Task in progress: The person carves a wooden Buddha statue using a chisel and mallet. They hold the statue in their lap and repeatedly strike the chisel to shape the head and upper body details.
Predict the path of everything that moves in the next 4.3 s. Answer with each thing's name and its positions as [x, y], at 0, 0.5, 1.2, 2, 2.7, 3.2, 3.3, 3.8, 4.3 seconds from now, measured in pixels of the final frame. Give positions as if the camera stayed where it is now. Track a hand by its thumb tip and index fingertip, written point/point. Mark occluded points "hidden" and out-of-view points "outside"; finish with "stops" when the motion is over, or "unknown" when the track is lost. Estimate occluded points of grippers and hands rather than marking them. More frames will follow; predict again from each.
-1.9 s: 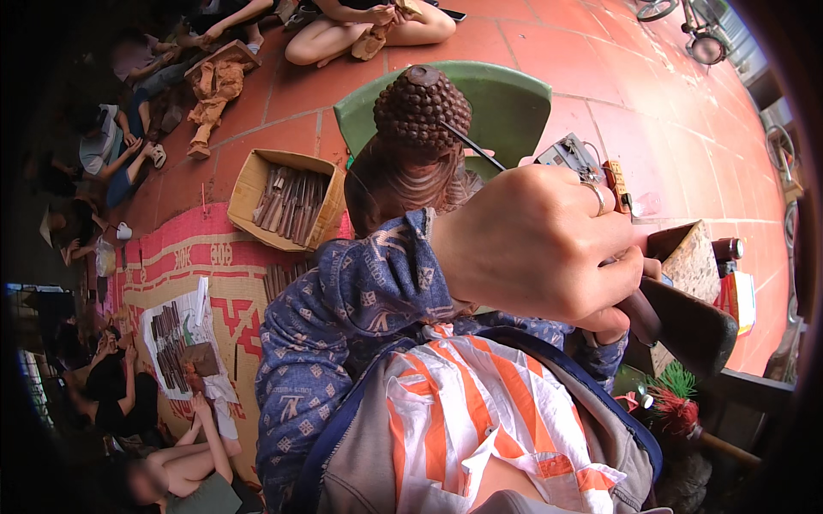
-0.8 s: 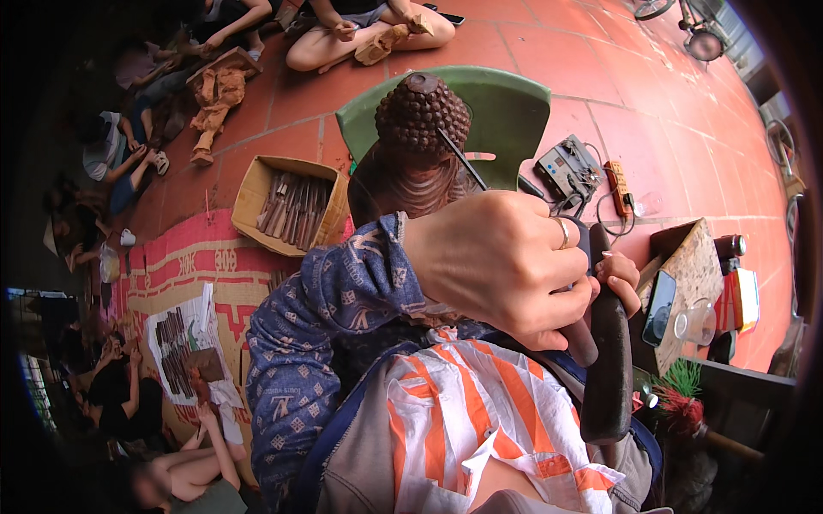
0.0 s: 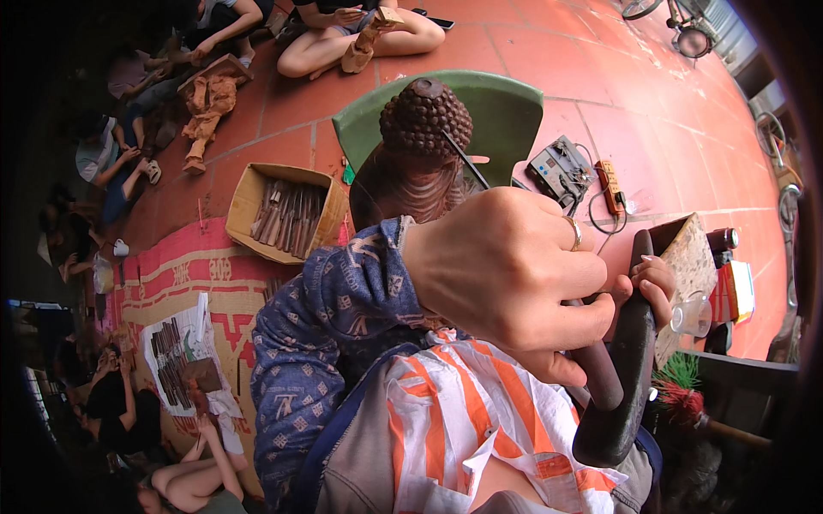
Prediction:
wood-handled carving chisel: [540, 263] [541, 269] [536, 274] [576, 267] [582, 264] [585, 265] [597, 265] [630, 217] [646, 147]
dark flat wooden mallet: [630, 357] [632, 354] [639, 363] [682, 373] [683, 364] [705, 364] [711, 367] hidden hidden
left hand: [556, 356]/[571, 300] [551, 366]/[565, 311] [550, 375]/[547, 312] [598, 381]/[593, 302] [605, 374]/[609, 288] [615, 383]/[614, 290] [623, 385]/[620, 286] [688, 401]/[696, 249] [750, 289]/[700, 148]
right hand: [619, 283]/[651, 288] [614, 284]/[642, 285] [621, 295]/[649, 295] [676, 274]/[691, 290] [646, 288]/[675, 272] [673, 274]/[691, 282] [682, 266]/[697, 279] [730, 248]/[749, 250] [758, 233]/[781, 213]

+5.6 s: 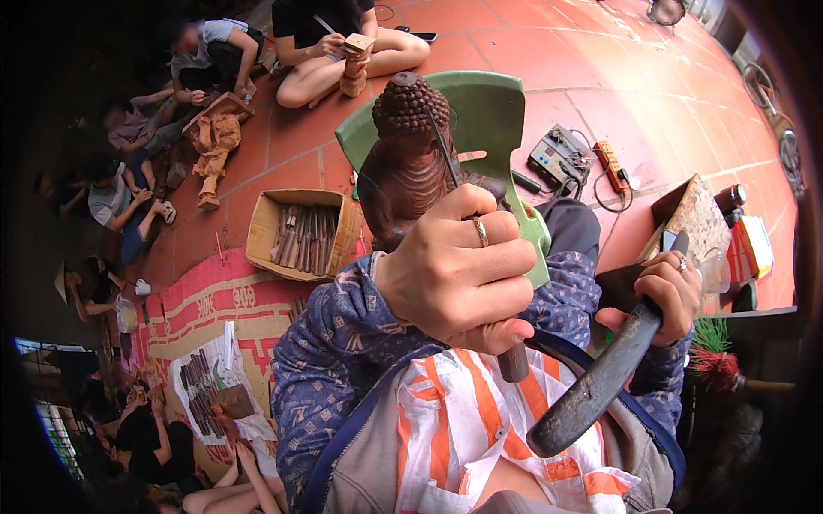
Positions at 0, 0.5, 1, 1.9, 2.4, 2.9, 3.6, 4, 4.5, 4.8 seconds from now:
wood-handled carving chisel: [478, 244] [472, 252] [472, 262] [449, 255] [505, 240] [534, 291] [359, 215] [496, 251] [597, 157] [600, 140]
dark flat wooden mallet: [615, 362] [619, 380] [626, 380] [644, 368] [646, 339] [647, 251] [556, 212] [532, 214] [750, 210] [772, 206]
left hand: [530, 329]/[489, 294] [524, 358]/[485, 296] [520, 366]/[482, 296] [551, 354]/[489, 309] [601, 362]/[527, 297] [569, 317]/[594, 267] [399, 212]/[348, 175] [526, 277]/[537, 216] [658, 208]/[647, 160] [669, 205]/[657, 141]
right hand: [591, 322]/[643, 288] [597, 331]/[655, 306] [614, 313]/[681, 301] [636, 299]/[696, 282] [622, 276]/[670, 250] [579, 262]/[591, 247] [534, 251]/[543, 247] [524, 248]/[529, 230] [668, 190]/[677, 169] [679, 188]/[698, 162]

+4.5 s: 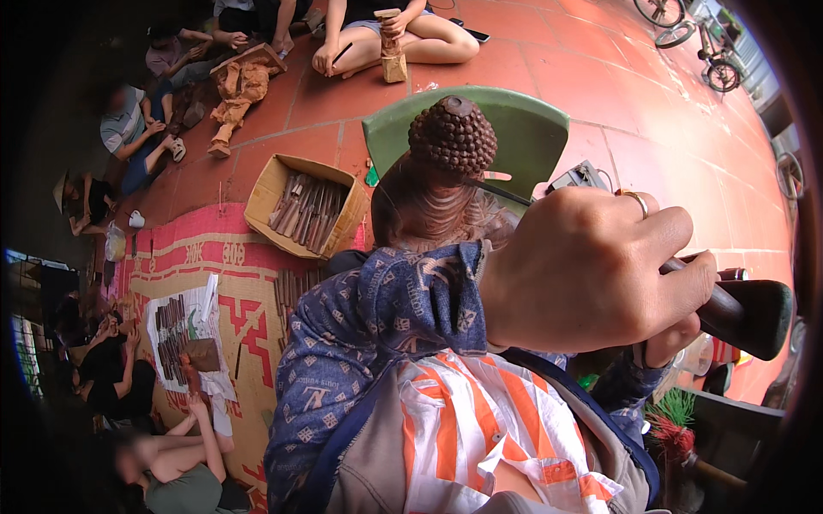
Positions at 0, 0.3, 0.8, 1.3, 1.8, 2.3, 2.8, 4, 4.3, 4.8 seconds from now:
wood-handled carving chisel: [624, 244] [633, 231] [633, 207] [637, 191] [644, 218] [538, 324] [535, 318] [384, 310] [297, 255] [312, 210]
dark flat wooden mallet: [743, 315] [765, 318] [759, 318] [751, 290] [773, 235] [532, 253] [513, 246] [556, 224] stops
dark wooden Buddha statue: [440, 199] [440, 199] [440, 199] [440, 199] [440, 199] [440, 199] [440, 199] [440, 199] [440, 199] [441, 224]
left hand: [662, 310]/[669, 267] [673, 313]/[686, 256] [678, 291]/[702, 225] [700, 262]/[718, 196] [701, 261]/[737, 216] [553, 339]/[591, 319] [529, 336]/[563, 309] [443, 302]/[432, 298] [347, 228]/[314, 223] [370, 171]/[329, 168]
right hand: [674, 276]/[689, 257] [685, 276]/[711, 255] [682, 276]/[709, 260] [697, 264]/[712, 251] [692, 252]/[708, 233] [531, 297]/[549, 264] [508, 290]/[528, 256] [488, 306]/[490, 290] [482, 209]/[516, 125] [403, 187]/[437, 81]

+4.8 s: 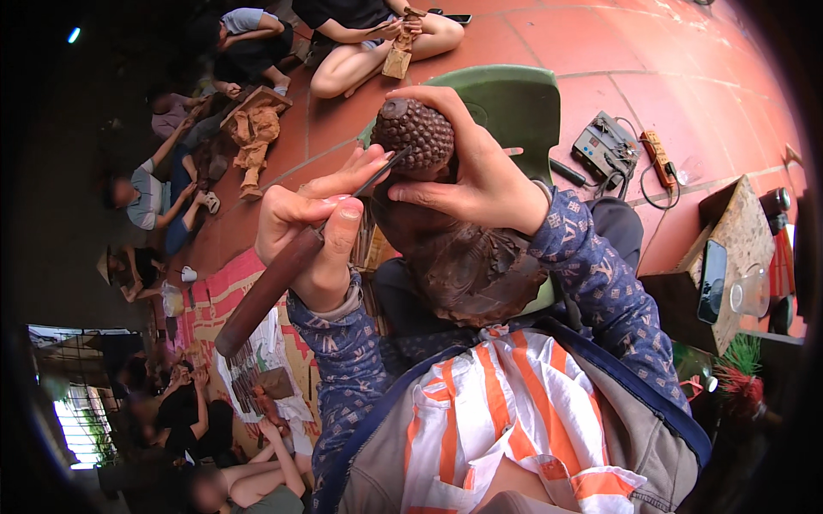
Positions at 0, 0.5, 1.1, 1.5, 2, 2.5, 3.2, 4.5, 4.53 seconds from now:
wood-handled carving chisel: [309, 242] [303, 219] [315, 220] [310, 216] [306, 223] [306, 224] [317, 243] [315, 250] [315, 252]
left hand: [350, 195]/[315, 202] [339, 186]/[315, 190] [351, 190]/[325, 193] [348, 183]/[325, 188] [346, 193]/[317, 192] [352, 196]/[320, 194] [361, 201]/[329, 207] [357, 204]/[323, 213] [357, 204]/[325, 214]

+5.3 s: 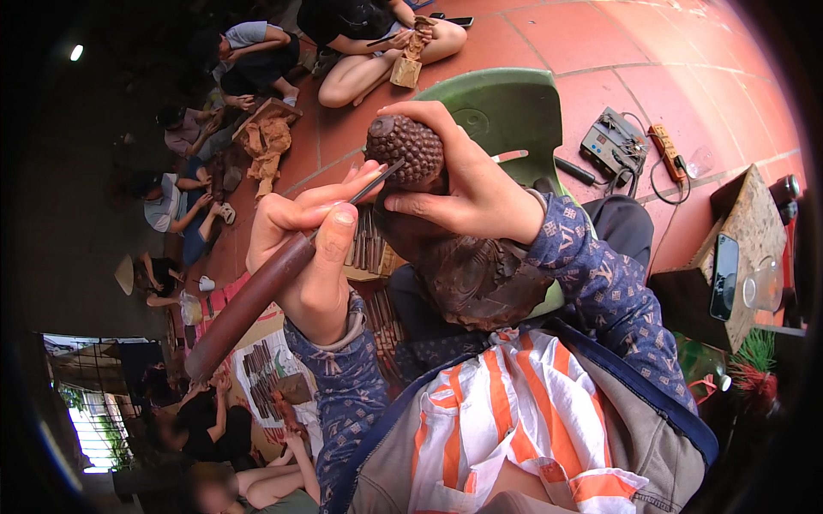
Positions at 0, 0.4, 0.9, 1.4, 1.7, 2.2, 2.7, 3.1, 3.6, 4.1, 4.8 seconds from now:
wood-handled carving chisel: [298, 249] [298, 249] [283, 232] [302, 274] [308, 258] [319, 283] [284, 245] [256, 252] [293, 257] [308, 262] [308, 265]
left hand: [339, 206]/[317, 214] [338, 206]/[314, 213] [346, 186]/[326, 194] [356, 226]/[324, 231] [355, 211]/[321, 222] [370, 254]/[342, 251] [324, 218]/[311, 222] [303, 247]/[296, 231] [340, 220]/[309, 223] [353, 227]/[316, 218] [369, 215]/[326, 215]

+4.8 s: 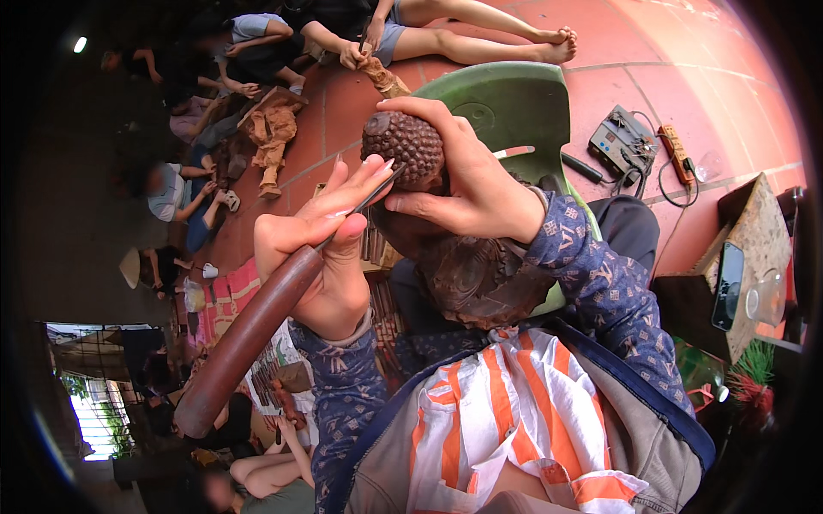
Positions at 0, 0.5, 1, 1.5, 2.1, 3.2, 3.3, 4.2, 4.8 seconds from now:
wood-handled carving chisel: [301, 267] [265, 244] [319, 283] [312, 280] [274, 279] [578, 206] [582, 162] [563, 161] [582, 195]
left hand: [363, 217]/[320, 216] [316, 219]/[292, 215] [370, 225]/[326, 226] [372, 210]/[326, 218] [348, 294]/[324, 260] [448, 246]/[409, 209] [437, 228]/[340, 166] [456, 186]/[370, 122] [457, 187]/[368, 121]
right hand: [393, 207]/[388, 104] [397, 210]/[383, 106] [398, 212]/[385, 104] [393, 210]/[388, 105] [400, 212]/[386, 109] [496, 229]/[511, 210] [500, 190]/[526, 171] [472, 173]/[496, 157] [520, 181]/[545, 163]

